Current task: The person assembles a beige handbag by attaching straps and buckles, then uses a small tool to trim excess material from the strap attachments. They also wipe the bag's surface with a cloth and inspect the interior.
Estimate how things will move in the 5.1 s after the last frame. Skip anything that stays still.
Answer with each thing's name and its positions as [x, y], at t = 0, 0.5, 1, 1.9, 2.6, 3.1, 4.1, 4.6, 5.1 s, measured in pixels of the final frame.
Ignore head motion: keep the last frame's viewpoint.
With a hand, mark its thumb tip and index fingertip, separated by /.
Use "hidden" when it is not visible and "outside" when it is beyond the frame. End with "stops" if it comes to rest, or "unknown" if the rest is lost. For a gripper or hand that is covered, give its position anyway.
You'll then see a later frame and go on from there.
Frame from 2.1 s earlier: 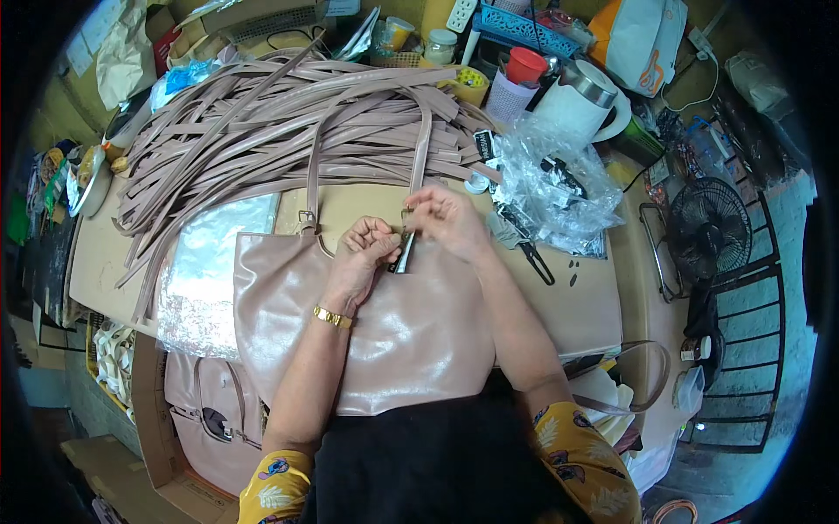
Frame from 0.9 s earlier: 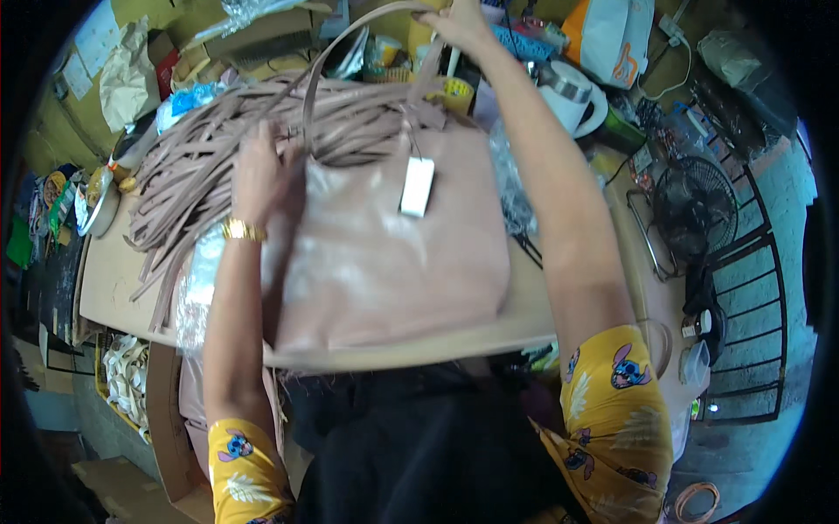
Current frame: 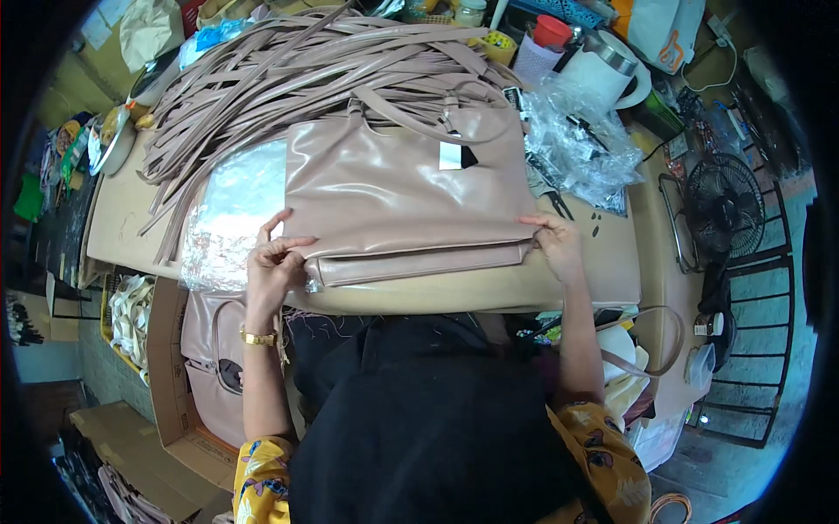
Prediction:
beige leather handbag: [406, 199] [406, 203] [406, 208] [406, 208] [406, 208] [406, 208] [406, 208] [403, 248] [379, 289]
beige leather strap: hidden hidden hidden hidden hidden [270, 30] [423, 234] [431, 144] [391, 163]
left hand: [303, 256]/[309, 238] [302, 274]/[314, 272] [294, 299]/[269, 260] [222, 279]/[226, 256] [265, 308]/[261, 303] [239, 269]/[226, 227] [201, 324]/[210, 324] [318, 306]/[320, 305] [259, 303]/[269, 294]
right hand: [536, 234]/[520, 220] [452, 235]/[448, 215] [461, 270]/[474, 220] [263, 265]/[268, 251] [314, 155]/[312, 154] [285, 42]/[286, 30] [498, 190]/[477, 176] [497, 151]/[497, 155] [546, 92]/[547, 88]

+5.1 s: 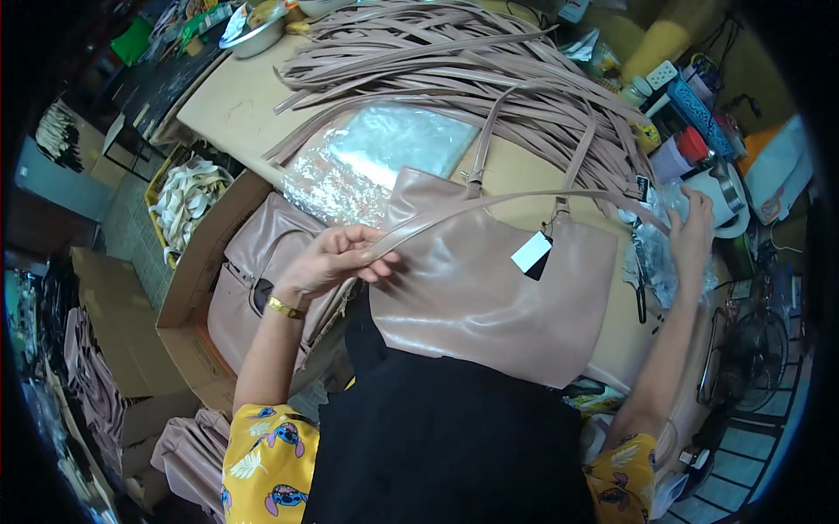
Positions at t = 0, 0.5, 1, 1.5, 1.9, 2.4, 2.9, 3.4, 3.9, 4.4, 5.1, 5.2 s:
beige leather strap: [551, 194] [588, 194] [580, 170] [564, 155] [562, 156] [563, 165] [569, 179] [573, 186] stops
left hand: [372, 251]/[382, 247] [452, 257]/[435, 270] [470, 173]/[461, 166] [457, 193]/[457, 180] [464, 193]/[462, 175] [464, 182]/[459, 169] [458, 174]/[452, 165] [468, 183]/[460, 169] [466, 181]/[455, 168] [471, 167]/[462, 147] stops
right hand: [676, 197]/[677, 194] [469, 254]/[462, 246] [519, 189]/[514, 184] [472, 138]/[472, 142] [471, 154]/[470, 159] [466, 177]/[468, 176] [451, 254]/[448, 245] [474, 148]/[474, 151] [476, 159]/[478, 157] [461, 207]/[467, 207] [473, 168]/[476, 169] [474, 177]/[481, 181]

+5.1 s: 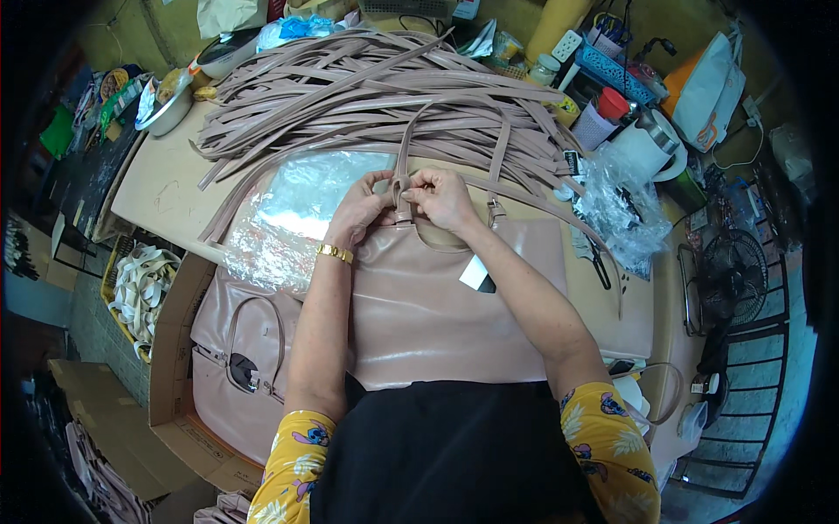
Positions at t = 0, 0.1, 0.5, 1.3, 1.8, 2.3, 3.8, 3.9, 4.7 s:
beige leather strap: [505, 187] [506, 187] [504, 187] [512, 192] [515, 192] [525, 194] [492, 211] [496, 196] [487, 134]
left hand: [399, 196]/[394, 175] [398, 197]/[393, 175] [397, 200]/[391, 176] [392, 196]/[389, 174] [391, 192]/[383, 175] [386, 180]/[390, 167] [327, 175]/[334, 168] [332, 150]/[338, 143] [503, 261]/[484, 214]
right hand: [402, 196]/[406, 196] [405, 204]/[413, 205] [402, 213]/[409, 213] [392, 194]/[401, 190] [402, 243]/[402, 226] [390, 257]/[396, 243] [663, 306]/[661, 299] [659, 300]/[654, 297] [528, 258]/[521, 262]

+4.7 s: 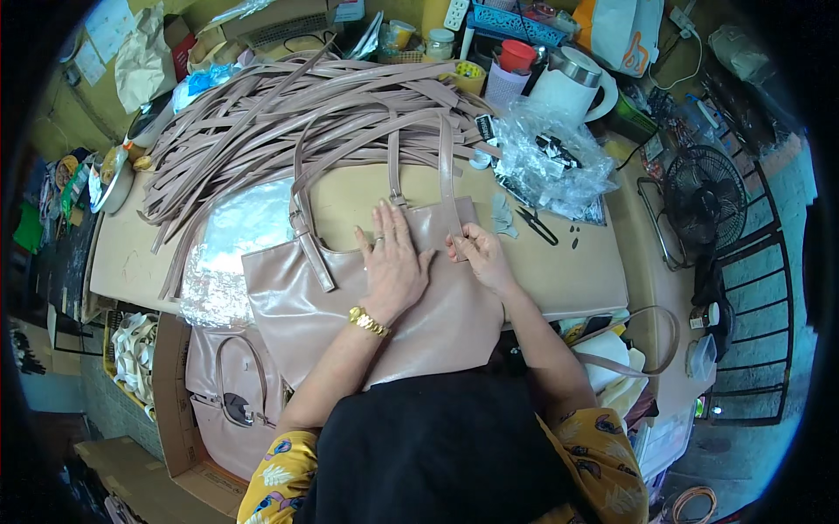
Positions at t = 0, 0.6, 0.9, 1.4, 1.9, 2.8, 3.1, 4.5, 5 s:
beige leather strap: [380, 128] [401, 132] [377, 141] [367, 148] [362, 148] [356, 157] [353, 157] [356, 141] [359, 141]
left hand: [428, 248]/[395, 207] [392, 205]/[384, 210] [411, 215]/[409, 204] [405, 233]/[395, 211] [403, 230]/[389, 200] [413, 229]/[388, 195] [409, 225]/[390, 198] [420, 187]/[410, 164] [409, 180]/[384, 150]
right hand: [456, 238]/[450, 244] [466, 228]/[457, 223] [417, 162]/[419, 164] [410, 203]/[413, 205] [430, 232]/[428, 212] [417, 203]/[418, 197] [419, 186]/[421, 187] [403, 244]/[414, 214] [401, 247]/[398, 248]

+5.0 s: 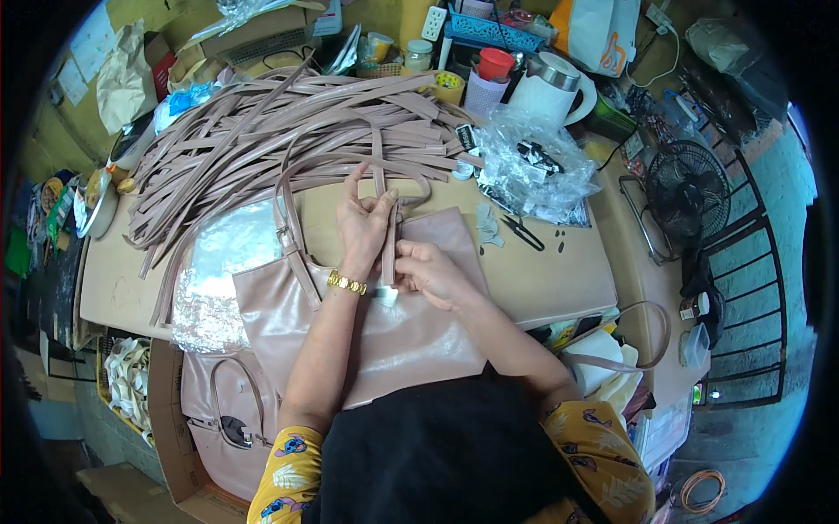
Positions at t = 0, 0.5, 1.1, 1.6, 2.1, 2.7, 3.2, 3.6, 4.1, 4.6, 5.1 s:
beige leather handbag: [374, 325] [373, 329] [376, 330] [375, 329] [375, 328] [374, 329] [379, 308] [379, 304] [372, 306] [366, 326] [301, 261]
beige leather strap: [341, 159] [341, 157] [341, 158] [342, 156] [342, 156] [348, 158] [310, 62] [347, 112] [334, 98] hidden hidden
left hand: [393, 195]/[367, 166] [391, 199]/[364, 163] [395, 207]/[367, 175] [396, 209]/[360, 173] [382, 213]/[357, 184] [352, 192]/[324, 154] [250, 45]/[227, 43] [261, 177]/[259, 153] [329, 385]/[320, 376] [297, 384]/[278, 359] [301, 383]/[290, 365]
right hand: [389, 263]/[386, 264] [397, 262]/[397, 264] [396, 218]/[402, 216] [401, 227]/[409, 222] [394, 238]/[401, 217] [434, 276]/[436, 255] [475, 259]/[472, 233] [463, 216]/[470, 188] [338, 91]/[332, 74] outside outside

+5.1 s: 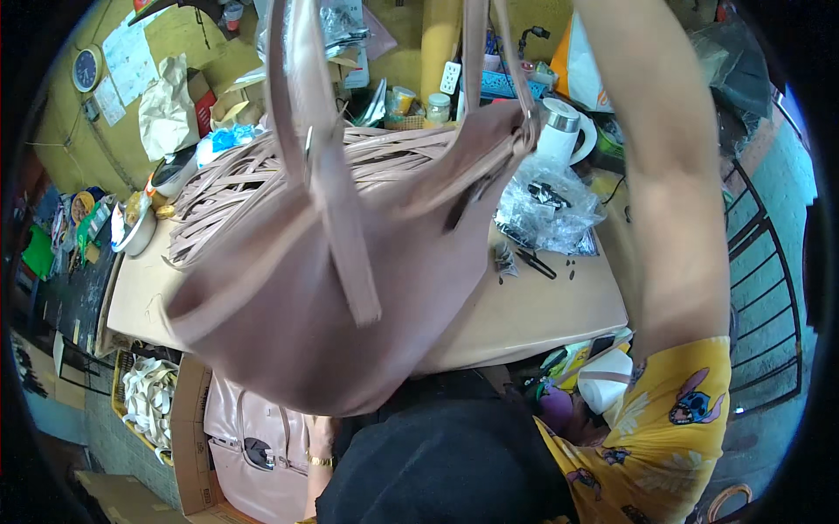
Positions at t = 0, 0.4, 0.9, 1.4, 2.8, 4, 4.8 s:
beige leather handbag: [347, 282] [363, 268] [407, 336] [408, 328] [397, 309] [402, 323] [405, 315]
beige leather strap: hidden hidden outside [394, 39] [375, 134] stops
left hand: [334, 401]/[323, 385] [366, 363]/[356, 351] [312, 405]/[317, 397] [354, 409]/[342, 393] [309, 364]/[307, 366] [320, 402]/[305, 375] [397, 371]/[411, 343]
right hand: [393, 27]/[383, 13] [381, 12]/[372, 1] [397, 21]/[390, 11] [372, 60]/[379, 60] [507, 321]/[483, 311] [507, 344]/[503, 325] [520, 314]/[512, 298]

